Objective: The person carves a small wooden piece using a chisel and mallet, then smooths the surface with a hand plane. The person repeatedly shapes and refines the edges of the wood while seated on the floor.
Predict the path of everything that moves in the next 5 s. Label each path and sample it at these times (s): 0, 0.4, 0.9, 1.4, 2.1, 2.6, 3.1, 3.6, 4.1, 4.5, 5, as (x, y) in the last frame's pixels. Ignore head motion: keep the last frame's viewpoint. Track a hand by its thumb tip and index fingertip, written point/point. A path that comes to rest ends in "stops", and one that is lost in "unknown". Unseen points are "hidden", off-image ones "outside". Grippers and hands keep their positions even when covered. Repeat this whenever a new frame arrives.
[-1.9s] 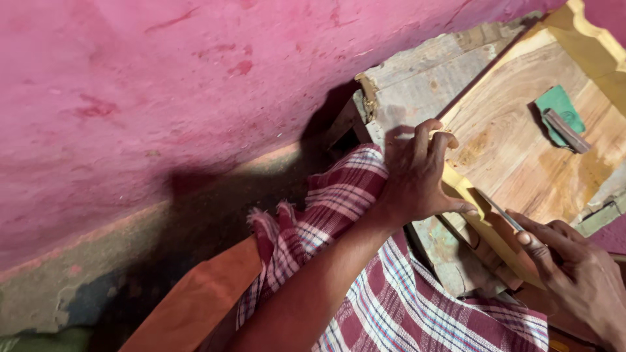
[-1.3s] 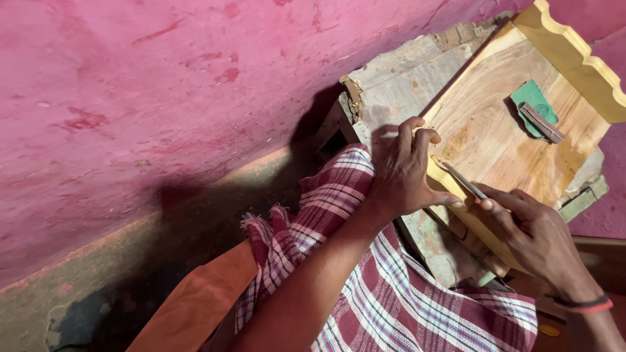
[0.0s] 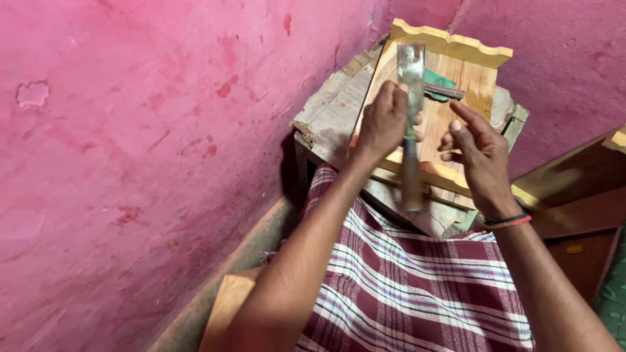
wide chisel with wooden handle: (410, 129) (361, 142) (353, 140) (348, 133) (352, 134) (348, 130) (354, 133) (353, 134) (351, 132) (353, 134) (356, 140)
left hand: (404, 84)/(406, 96) (385, 130)/(379, 136) (384, 147)/(367, 137) (375, 152)/(388, 127) (374, 154)/(389, 132) (376, 152)/(388, 131) (380, 154)/(394, 133) (377, 156)/(392, 136) (374, 156)/(390, 134) (378, 158)/(391, 137) (381, 160)/(396, 139)
right hand: (453, 128)/(451, 108) (448, 154)/(448, 148) (433, 165)/(432, 154) (426, 170)/(430, 154) (420, 171)/(422, 155) (419, 171)/(420, 153) (417, 172)/(420, 155) (419, 178)/(422, 161) (403, 144)/(396, 149) (405, 148)/(401, 149) (407, 153)/(406, 154)

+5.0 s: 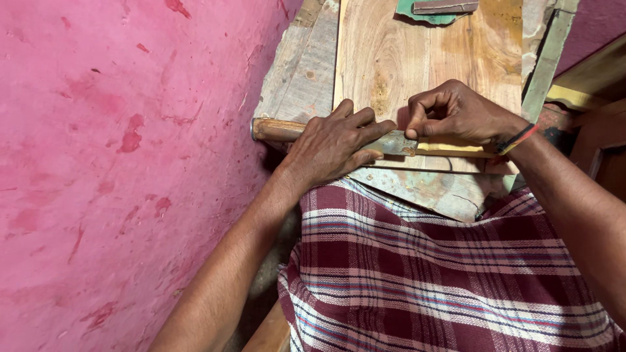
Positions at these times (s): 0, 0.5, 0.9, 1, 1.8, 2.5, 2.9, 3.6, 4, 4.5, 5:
left hand: (377, 162)/(393, 123) (375, 160)/(391, 122) (365, 159)/(382, 119) (367, 159)/(383, 119) (372, 160)/(389, 122) (376, 158)/(397, 120) (381, 158)/(400, 120) (387, 157)/(393, 123) (364, 162)/(370, 121) stops
right hand: (412, 135)/(411, 136) (411, 130)/(409, 132) (405, 129)/(404, 132) (405, 129)/(404, 131) (412, 136)/(412, 137) (414, 138)/(423, 139) (419, 139)/(428, 137) (424, 138)/(430, 139) (417, 135)/(411, 136) (412, 134)/(401, 133) (410, 135)/(401, 133)

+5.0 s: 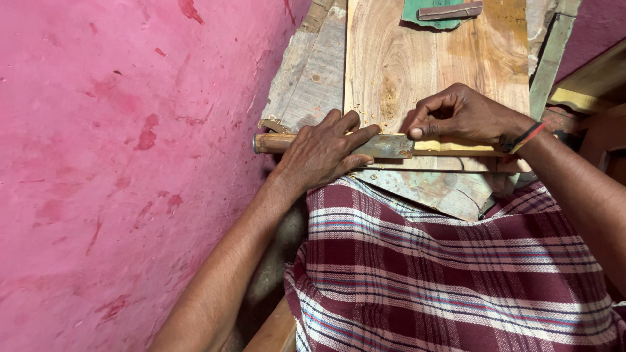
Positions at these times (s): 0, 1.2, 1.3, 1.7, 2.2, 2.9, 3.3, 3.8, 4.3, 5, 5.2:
left hand: (370, 166)/(376, 127) (383, 166)/(389, 126) (380, 166)/(387, 127) (387, 165)/(394, 126) (378, 162)/(382, 127) (362, 167)/(369, 131) (364, 167)/(372, 134) (367, 165)/(375, 131) (373, 165)/(382, 130) (383, 167)/(393, 129) (384, 167)/(393, 129)
right hand: (414, 136)/(405, 134) (414, 143)/(415, 146) (414, 143)/(418, 147) (418, 142)/(425, 146) (420, 131)/(414, 135) (420, 123)/(413, 127) (411, 140)/(400, 140) (397, 145)/(397, 151) (401, 146)/(411, 149) (410, 143)/(433, 138) (411, 143)/(432, 138)

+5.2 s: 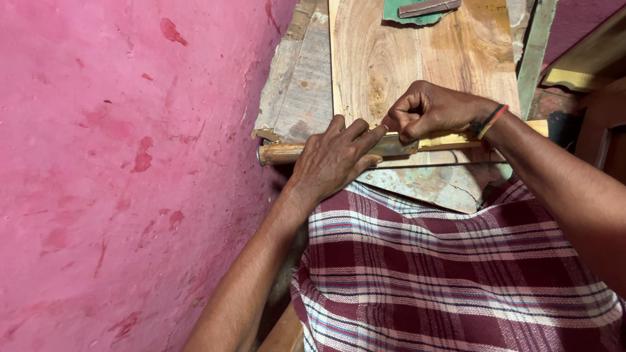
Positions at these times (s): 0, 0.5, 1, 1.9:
right hand: (404, 139)/(425, 132) (403, 139)/(424, 131) (403, 139)/(423, 130) (401, 126)/(418, 124)

